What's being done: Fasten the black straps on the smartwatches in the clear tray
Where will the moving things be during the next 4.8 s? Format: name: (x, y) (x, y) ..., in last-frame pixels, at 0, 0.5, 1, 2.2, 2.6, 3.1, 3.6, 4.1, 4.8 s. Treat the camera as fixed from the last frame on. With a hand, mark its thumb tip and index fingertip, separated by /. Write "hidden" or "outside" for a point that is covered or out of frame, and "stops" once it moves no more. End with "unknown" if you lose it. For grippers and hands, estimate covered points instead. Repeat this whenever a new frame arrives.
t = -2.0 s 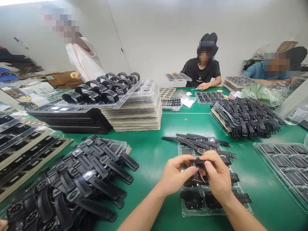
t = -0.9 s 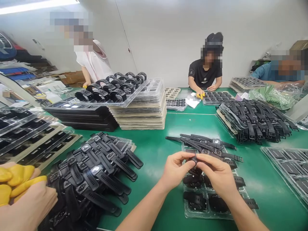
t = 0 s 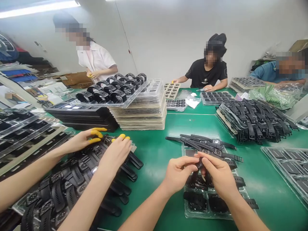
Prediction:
black smartwatch: (199, 166) (198, 167) (202, 166) (207, 148) (191, 150) stops
black smartwatch: (203, 146) (203, 146) (203, 146) hidden hidden (207, 150) (204, 141) (198, 165) (192, 160)
left hand: (197, 165)/(200, 161) (193, 165)/(197, 170) (193, 167)/(203, 166) (182, 153)/(186, 155) (182, 153)/(186, 155) (184, 154)/(188, 157) (181, 152)/(185, 151) (199, 151)/(204, 156) (187, 150)/(190, 152)
right hand: (201, 158)/(196, 154) (197, 161)/(201, 161) (196, 163)/(199, 164) (199, 148)/(199, 145) (191, 152)/(187, 153) (214, 157)/(216, 154) (217, 136)/(217, 138) (212, 142)/(210, 140) (206, 156)/(203, 159)

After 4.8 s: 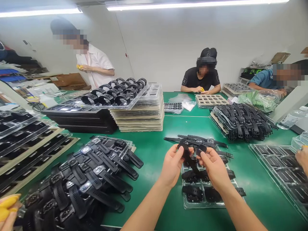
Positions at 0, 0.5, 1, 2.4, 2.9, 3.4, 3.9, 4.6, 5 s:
black smartwatch: (190, 154) (186, 149) (183, 152) (183, 153) (169, 147) (192, 154) (191, 163) (193, 158) (188, 159)
left hand: (185, 146)/(188, 148) (181, 150)/(188, 146) (177, 150)/(186, 145) (180, 156)/(190, 147) (169, 147)/(173, 145) (182, 152)/(186, 164) (194, 166)/(193, 155) (191, 161)/(193, 154) (184, 156)/(188, 150)
right hand: (202, 152)/(199, 155) (199, 151)/(199, 148) (198, 157)/(199, 158) (188, 154)/(188, 154) (182, 169)/(184, 181) (200, 146)/(195, 153) (194, 152)/(199, 166) (197, 155)/(192, 150) (196, 155)/(188, 157)

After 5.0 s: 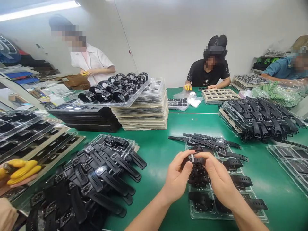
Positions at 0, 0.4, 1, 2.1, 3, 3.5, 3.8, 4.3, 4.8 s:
black smartwatch: (195, 164) (196, 166) (194, 164) (208, 180) (211, 182) (199, 168) (200, 165) (203, 162) (195, 162)
left hand: (191, 161)/(195, 153) (198, 169)/(199, 161) (196, 165)/(198, 158) (208, 174)/(214, 186) (211, 179)/(217, 192) (208, 173)/(209, 171) (197, 167)/(202, 156) (194, 168)/(202, 164) (193, 162)/(195, 162)
right hand: (205, 160)/(195, 160) (202, 159)/(197, 172) (201, 159)/(199, 161) (209, 150)/(210, 161) (217, 146)/(216, 154) (214, 150)/(206, 151) (198, 160)/(196, 164) (203, 155)/(197, 158) (196, 167)/(190, 155)

